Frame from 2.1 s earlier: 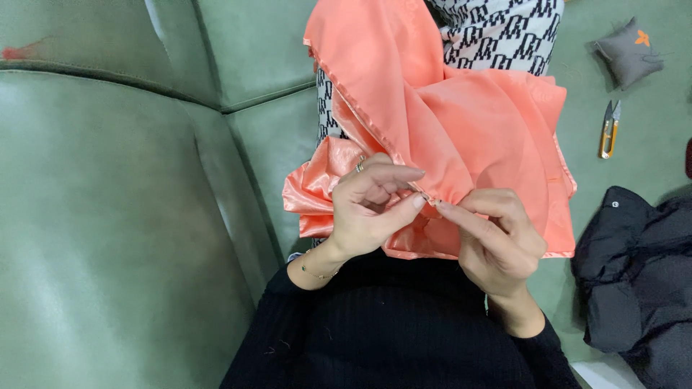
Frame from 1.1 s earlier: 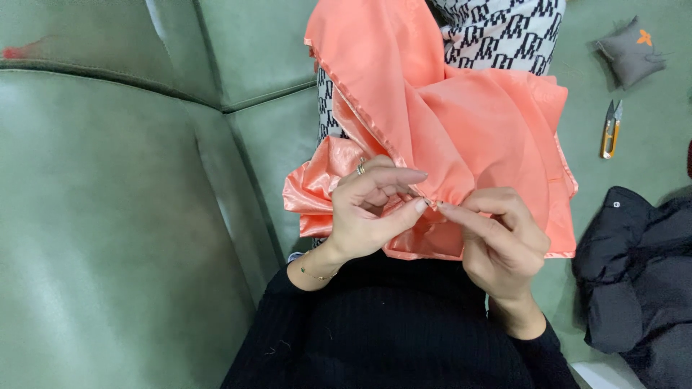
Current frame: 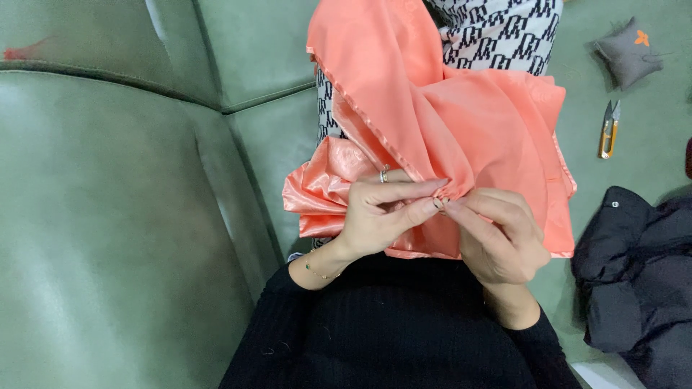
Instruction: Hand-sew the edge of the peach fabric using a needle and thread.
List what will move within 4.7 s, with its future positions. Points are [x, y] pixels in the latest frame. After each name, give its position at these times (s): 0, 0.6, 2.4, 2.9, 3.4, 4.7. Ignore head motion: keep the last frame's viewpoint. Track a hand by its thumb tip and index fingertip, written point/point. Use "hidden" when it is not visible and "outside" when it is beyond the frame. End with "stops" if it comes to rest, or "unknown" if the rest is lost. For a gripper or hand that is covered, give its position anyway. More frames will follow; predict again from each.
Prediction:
sewing needle with thread: [441, 203] [445, 193] [650, 42] hidden hidden [426, 181]
left hand: [442, 210]/[443, 184] [439, 198]/[448, 178] [439, 183]/[449, 183] [428, 182]/[435, 190] [439, 199]/[444, 178] [412, 177]/[407, 154]
right hand: [455, 189]/[445, 205] [448, 188]/[457, 180] outside/[676, 37] unknown

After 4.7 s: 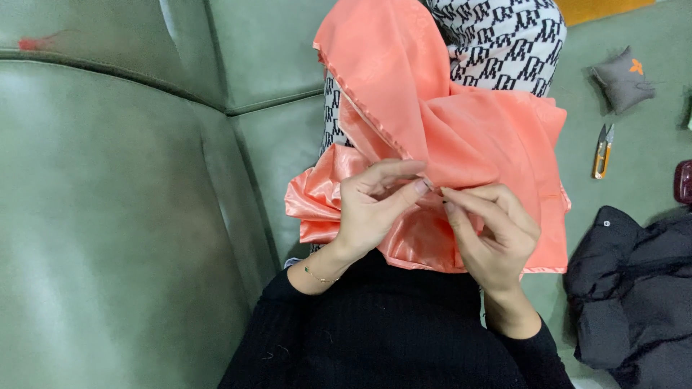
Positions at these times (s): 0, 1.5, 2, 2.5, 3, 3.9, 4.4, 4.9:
sewing needle with thread: [435, 189] [432, 201] [434, 207] [433, 210] [435, 211] [431, 211] [432, 215] [432, 219]
left hand: [422, 185]/[418, 162] [425, 201]/[421, 173] [428, 206]/[425, 173] [428, 210]/[426, 175] [427, 212]/[425, 174] [425, 210]/[427, 173] [426, 215]/[426, 179] [427, 219]/[425, 180]
right hand: [449, 197]/[449, 192] [446, 210]/[438, 204] [448, 216]/[442, 210] [450, 213]/[440, 211] [445, 217]/[443, 216] [458, 220]/[444, 217] [449, 223]/[441, 217] [446, 224]/[440, 223]

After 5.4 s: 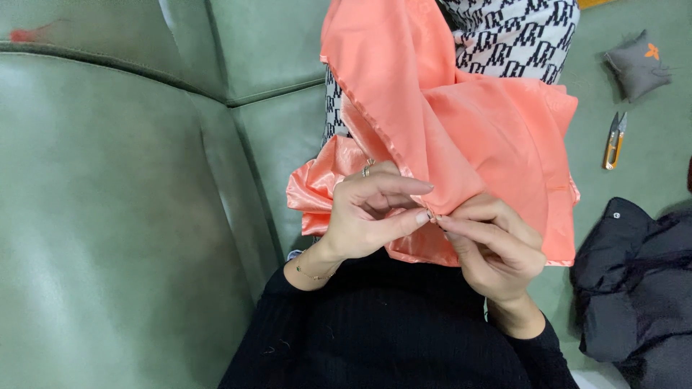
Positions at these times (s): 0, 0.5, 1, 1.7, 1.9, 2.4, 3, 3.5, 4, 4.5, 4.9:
sewing needle with thread: [434, 217] [434, 216] [435, 218] [436, 210] [433, 207] [433, 213] [434, 216] [437, 207] [430, 202] [431, 205] [430, 212]
left hand: [426, 217]/[427, 183] [425, 215]/[424, 181] [429, 218]/[431, 179] [422, 205]/[421, 169] [422, 206]/[419, 173] [425, 212]/[423, 171] [427, 218]/[427, 179] [431, 216]/[426, 177] [421, 201]/[420, 174] [422, 206]/[422, 179] [424, 212]/[424, 175]
right hand: [444, 217]/[443, 220] [441, 221]/[440, 221] [446, 214]/[445, 221] [455, 214]/[444, 215] [449, 217]/[440, 216] [452, 214]/[442, 220] [450, 212]/[445, 219] [452, 204]/[443, 210] [461, 206]/[443, 205] [443, 213]/[439, 210] [450, 208]/[440, 216]

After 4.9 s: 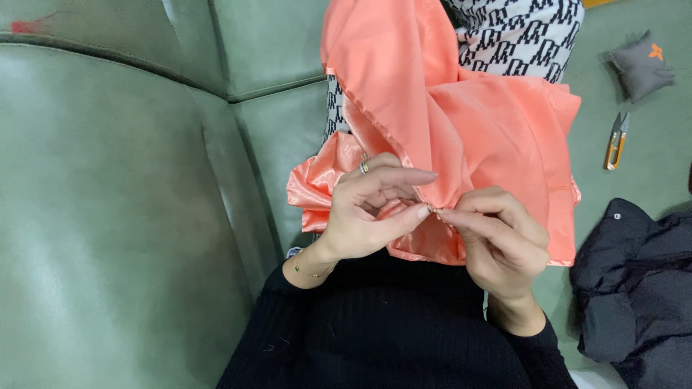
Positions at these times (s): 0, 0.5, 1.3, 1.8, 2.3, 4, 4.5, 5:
peach satin fabric: [443, 134] [444, 134] [444, 134] [444, 134] [444, 136] [450, 145] [455, 147] [450, 139]
left hand: [428, 211]/[429, 174] [427, 211]/[423, 174] [425, 203]/[424, 173] [423, 210]/[422, 179] [438, 210]/[442, 188] [439, 211]/[449, 197] [450, 211]/[451, 202] [448, 175]/[451, 173]
right hand: [454, 207]/[444, 215] [449, 207]/[444, 212] [452, 210]/[442, 211] [456, 199]/[443, 215] [467, 192]/[448, 210] unknown

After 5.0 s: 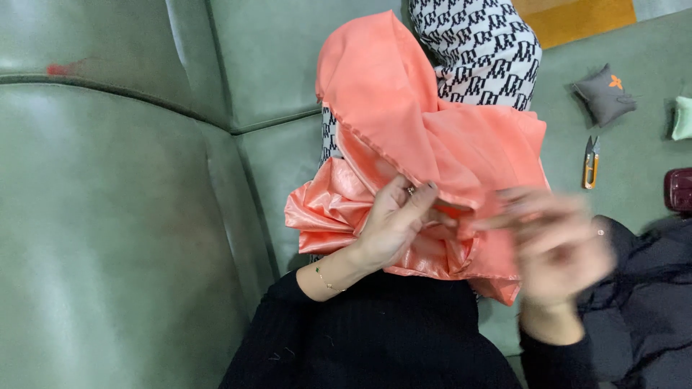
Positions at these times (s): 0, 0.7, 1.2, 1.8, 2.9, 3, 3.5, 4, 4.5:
sewing needle with thread: hidden [433, 216] [427, 221] [427, 222] [423, 227] [423, 227] [424, 231] [423, 224] [422, 225]
left hand: [433, 190]/[436, 189] [409, 197]/[392, 192] [416, 220]/[413, 190] [418, 223]/[415, 192] [416, 227]/[414, 196] [417, 228]/[414, 198] [418, 231]/[417, 196] [414, 221]/[412, 189] [413, 224]/[410, 196]
right hand: [545, 223]/[540, 240] [442, 208]/[443, 210] [440, 225]/[438, 224] [439, 229]/[437, 227] [429, 233]/[426, 230] [431, 233]/[430, 232] [430, 228]/[430, 233] [436, 230]/[432, 231] [430, 232]/[427, 232]

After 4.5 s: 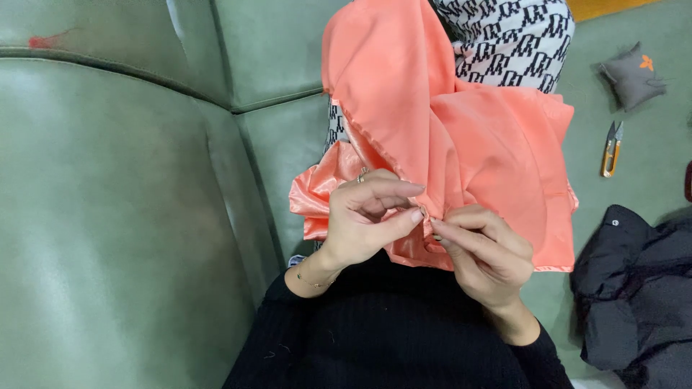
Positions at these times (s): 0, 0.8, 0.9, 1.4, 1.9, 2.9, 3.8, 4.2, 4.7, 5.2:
right hand: [437, 226]/[434, 226] [432, 231]/[435, 234] [433, 231]/[436, 234] [440, 222]/[441, 225] [448, 226]/[437, 221] [441, 225]/[436, 226] [438, 218]/[434, 231] [447, 210]/[430, 211] [447, 212]/[432, 213] [439, 216]/[429, 218]

